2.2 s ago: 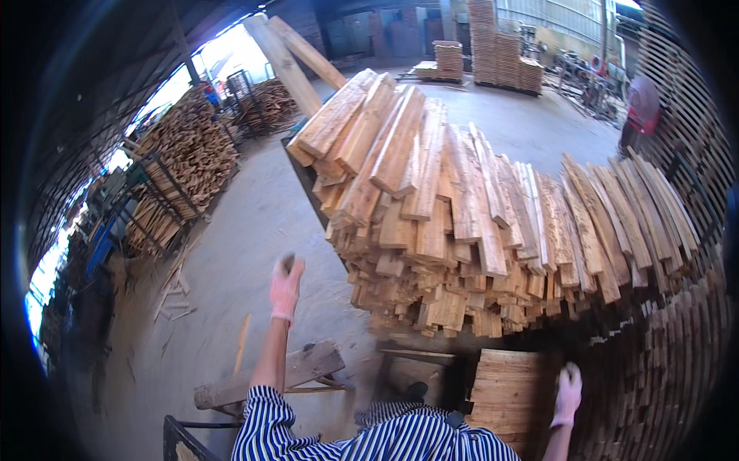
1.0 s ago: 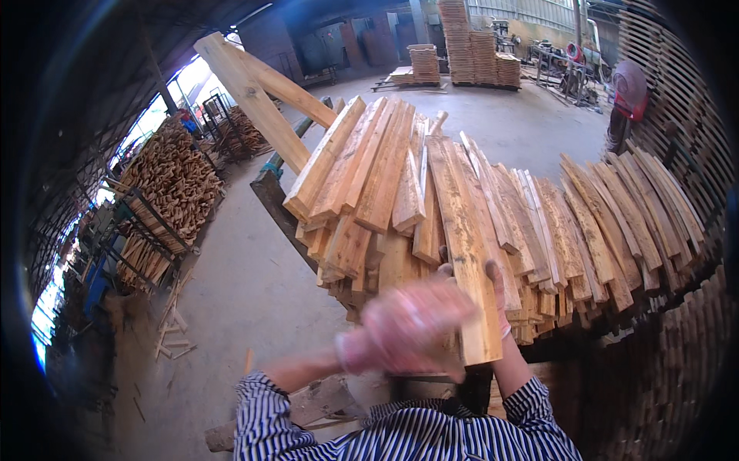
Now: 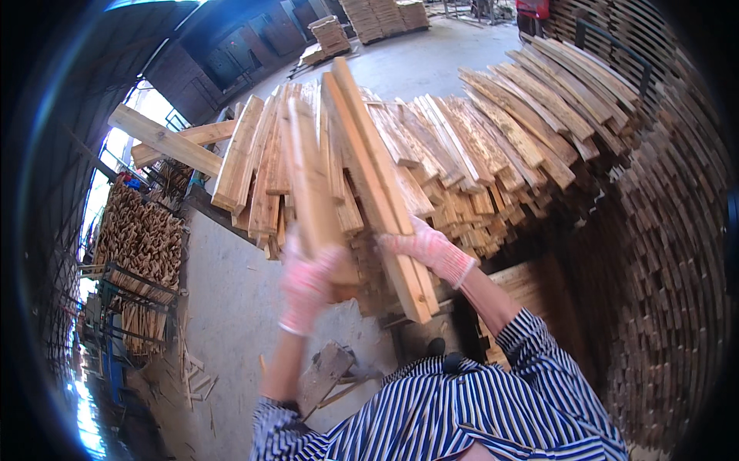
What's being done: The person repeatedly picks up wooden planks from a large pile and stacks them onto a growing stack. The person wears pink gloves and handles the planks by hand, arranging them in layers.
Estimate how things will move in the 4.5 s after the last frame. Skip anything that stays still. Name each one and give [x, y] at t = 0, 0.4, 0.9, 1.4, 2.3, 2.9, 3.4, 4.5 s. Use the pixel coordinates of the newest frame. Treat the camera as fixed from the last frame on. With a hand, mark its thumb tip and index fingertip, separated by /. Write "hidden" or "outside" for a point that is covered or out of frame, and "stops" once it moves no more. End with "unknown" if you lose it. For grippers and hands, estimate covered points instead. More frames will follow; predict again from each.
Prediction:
bunch of wooden planks: [381, 190] [405, 241] [501, 239] [523, 324] [520, 423] [517, 419] [533, 420] [545, 437]
pair of wooden planks: [314, 190] hidden hidden hidden [489, 325] [484, 321] [510, 335] hidden
left hand: [340, 246]/[308, 221] [374, 243]/[388, 239] [501, 296]/[501, 281] [535, 333]/[534, 320] [480, 317]/[498, 309] [475, 312]/[494, 307] [496, 321]/[510, 310] [502, 360]/[490, 346]
right hand: [376, 243]/[384, 213] [421, 303]/[438, 247] [515, 332]/[540, 290] [524, 347]/[546, 334] [512, 435]/[525, 425] [507, 433]/[522, 421] [518, 432]/[538, 423] [534, 430]/[552, 437]

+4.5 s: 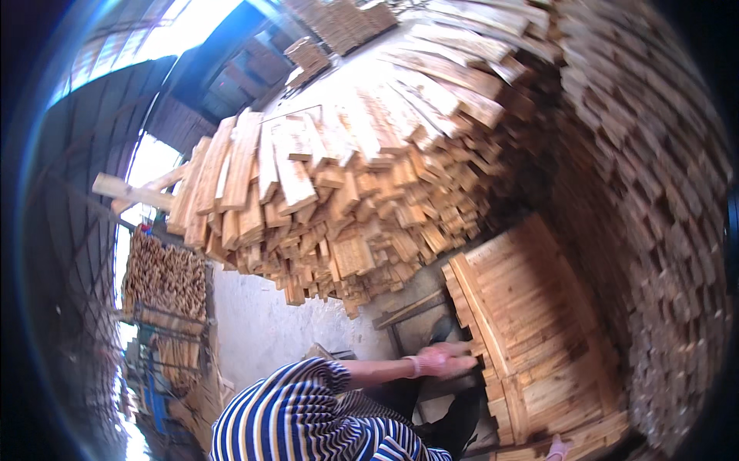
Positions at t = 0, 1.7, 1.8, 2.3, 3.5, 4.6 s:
bunch of long pale planks: [136, 191] [134, 179] [128, 184] [189, 203] [240, 165] [536, 362]
narrow whitish plank: hidden [244, 151] [247, 148] [287, 178] hidden hidden
left hand: [473, 363]/[466, 346] [100, 160]/[99, 153] [80, 170]/[83, 159] [136, 169]/[144, 165] [183, 132]/[221, 119] [518, 377]/[557, 343]
right hand: [555, 435]/[579, 440] [259, 197]/[259, 167] [251, 175]/[260, 169] [298, 223]/[315, 206] [302, 272]/[309, 183] [523, 371]/[555, 354]

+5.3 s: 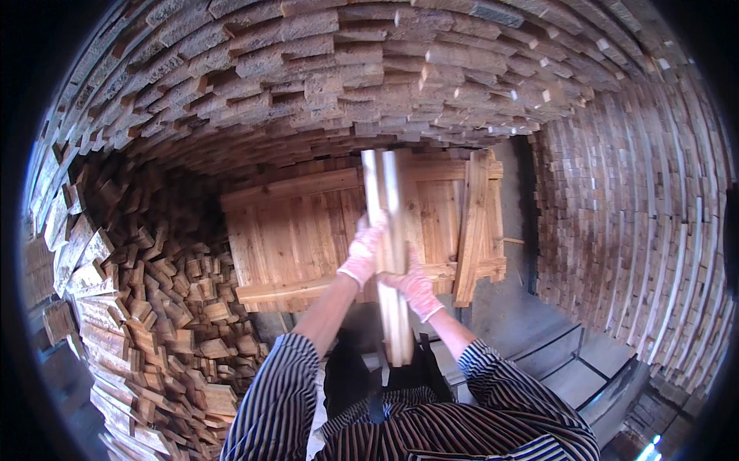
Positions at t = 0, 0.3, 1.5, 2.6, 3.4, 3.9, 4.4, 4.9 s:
bunch of long pale planks: [387, 254] [431, 222] hidden hidden hidden [423, 229] stops
pair of light wooden planks: hidden hidden hidden outside outside [241, 342] [229, 256] [240, 264]
bunch of reddish wooden planks: hidden hidden hidden [134, 458] [156, 437] [290, 271] [292, 219] [339, 234]
left hand: [373, 215]/[370, 215] [419, 274]/[411, 266] outside outside [187, 446]/[172, 429] [261, 320]/[256, 298] [281, 283]/[271, 253] [249, 256]/[236, 257]
right hand: [369, 278]/[397, 240] [425, 238]/[450, 226] outside [133, 460]/[140, 457] [220, 459]/[173, 426] [274, 302]/[262, 274] [287, 276]/[290, 234] [324, 235]/[352, 214]

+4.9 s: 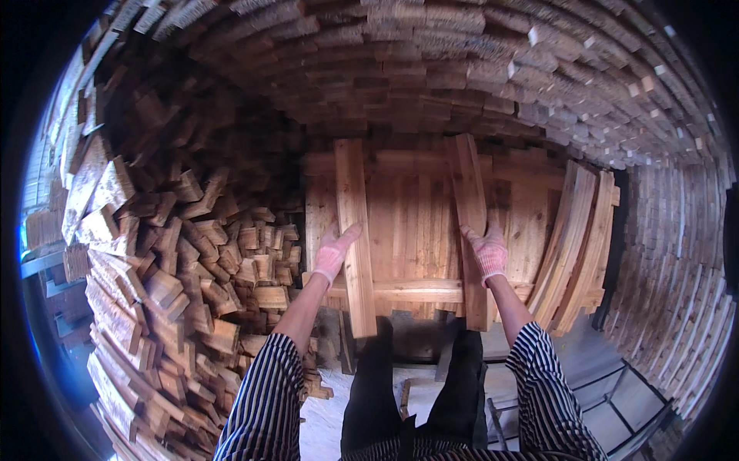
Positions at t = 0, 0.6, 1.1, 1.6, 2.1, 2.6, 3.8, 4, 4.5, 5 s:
bunch of long pale planks: [563, 244] [563, 244] [563, 244] [563, 244] [565, 243] [564, 245] [551, 238] [480, 219] [455, 224] [447, 223]
pair of light wooden planks: [354, 236] [313, 230] [318, 215] stops
bunch of reddish wooden planks: [472, 230] [438, 228] [362, 218] [370, 221] [370, 221] [370, 221] hidden hidden hidden hidden
left hand: [363, 229]/[334, 225] [333, 231]/[304, 215] [322, 209]/[305, 191] [329, 214]/[309, 205] [322, 214]/[312, 206] [328, 212]/[311, 208] [319, 212]/[306, 206] [316, 213]/[303, 205] [316, 213]/[305, 199] [322, 207]/[307, 203]
right hand: [462, 228]/[492, 213] [424, 237]/[450, 208] [362, 223]/[389, 197] [395, 227]/[421, 205] [556, 235]/[582, 221] [401, 216]/[423, 199] [539, 242]/[563, 229] [476, 234]/[506, 216] [581, 248]/[601, 241] [460, 230]/[479, 214]

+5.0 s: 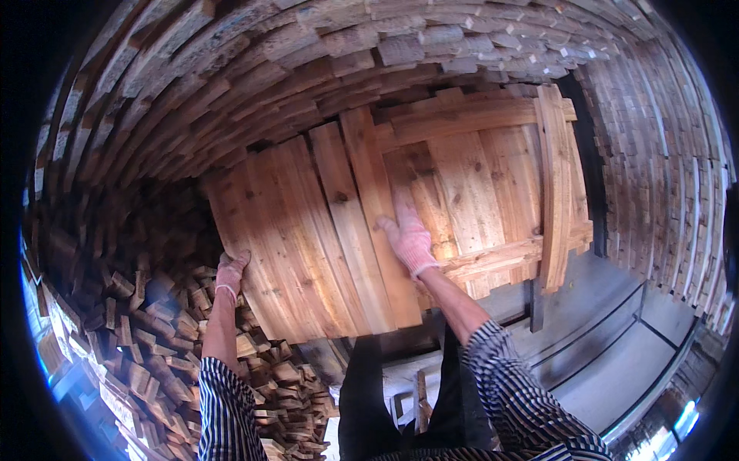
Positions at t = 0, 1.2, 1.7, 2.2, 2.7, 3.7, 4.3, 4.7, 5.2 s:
bunch of wooden planks: [555, 187] [555, 187] [567, 188] [438, 229] hidden hidden hidden hidden hidden
bunch of knotty wooden planks: hidden hidden hidden hidden hidden [133, 443] [256, 261] [362, 236] [385, 239]
left hand: [254, 243]/[243, 242] [366, 283]/[332, 223] [376, 279]/[346, 218] [386, 280]/[356, 217] [350, 358]/[306, 350] [160, 435]/[136, 399] [310, 346]/[280, 274] [337, 222]/[344, 211] [378, 200]/[384, 203]
right hand: [390, 219]/[409, 192] [453, 209]/[470, 177] [546, 179]/[565, 158] [416, 207]/[437, 171] [300, 314]/[267, 271] outside/[142, 428] [321, 360]/[308, 244] [375, 284]/[409, 223] [427, 239]/[452, 207]

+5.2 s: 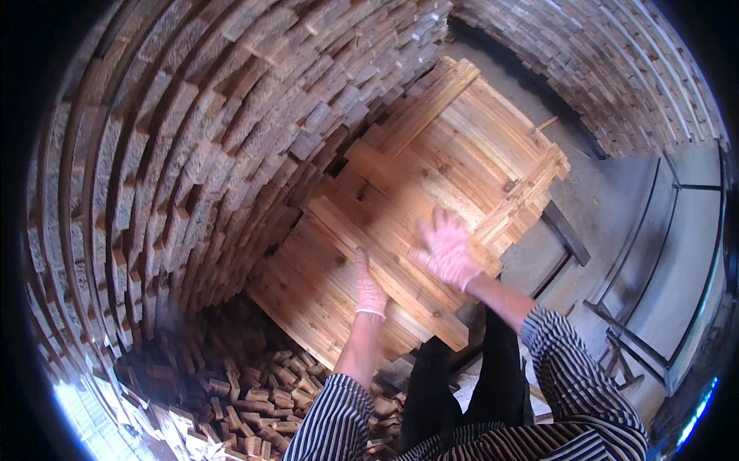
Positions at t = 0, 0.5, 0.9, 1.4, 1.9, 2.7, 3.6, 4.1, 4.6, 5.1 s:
bunch of knotty wooden planks: [387, 271] [404, 251] [445, 176] [471, 171] hidden hidden hidden hidden hidden hidden
bunch of narrow wooden planks: hidden hidden hidden hidden hidden outside outside outside [294, 331] [419, 259]
left hand: [361, 248]/[375, 244] [369, 235]/[389, 229] [464, 218]/[421, 208] [435, 235]/[399, 225] [401, 460]/[395, 448] outside outside outside/[275, 457] [339, 348]/[323, 326] [385, 232]/[396, 232]
right hand: [414, 255]/[422, 218] [442, 204]/[439, 175] [466, 201]/[467, 170] [469, 189]/[459, 157] [332, 426]/[293, 403] outside outside outside/[252, 458] [357, 364]/[332, 309] [468, 185]/[473, 154]

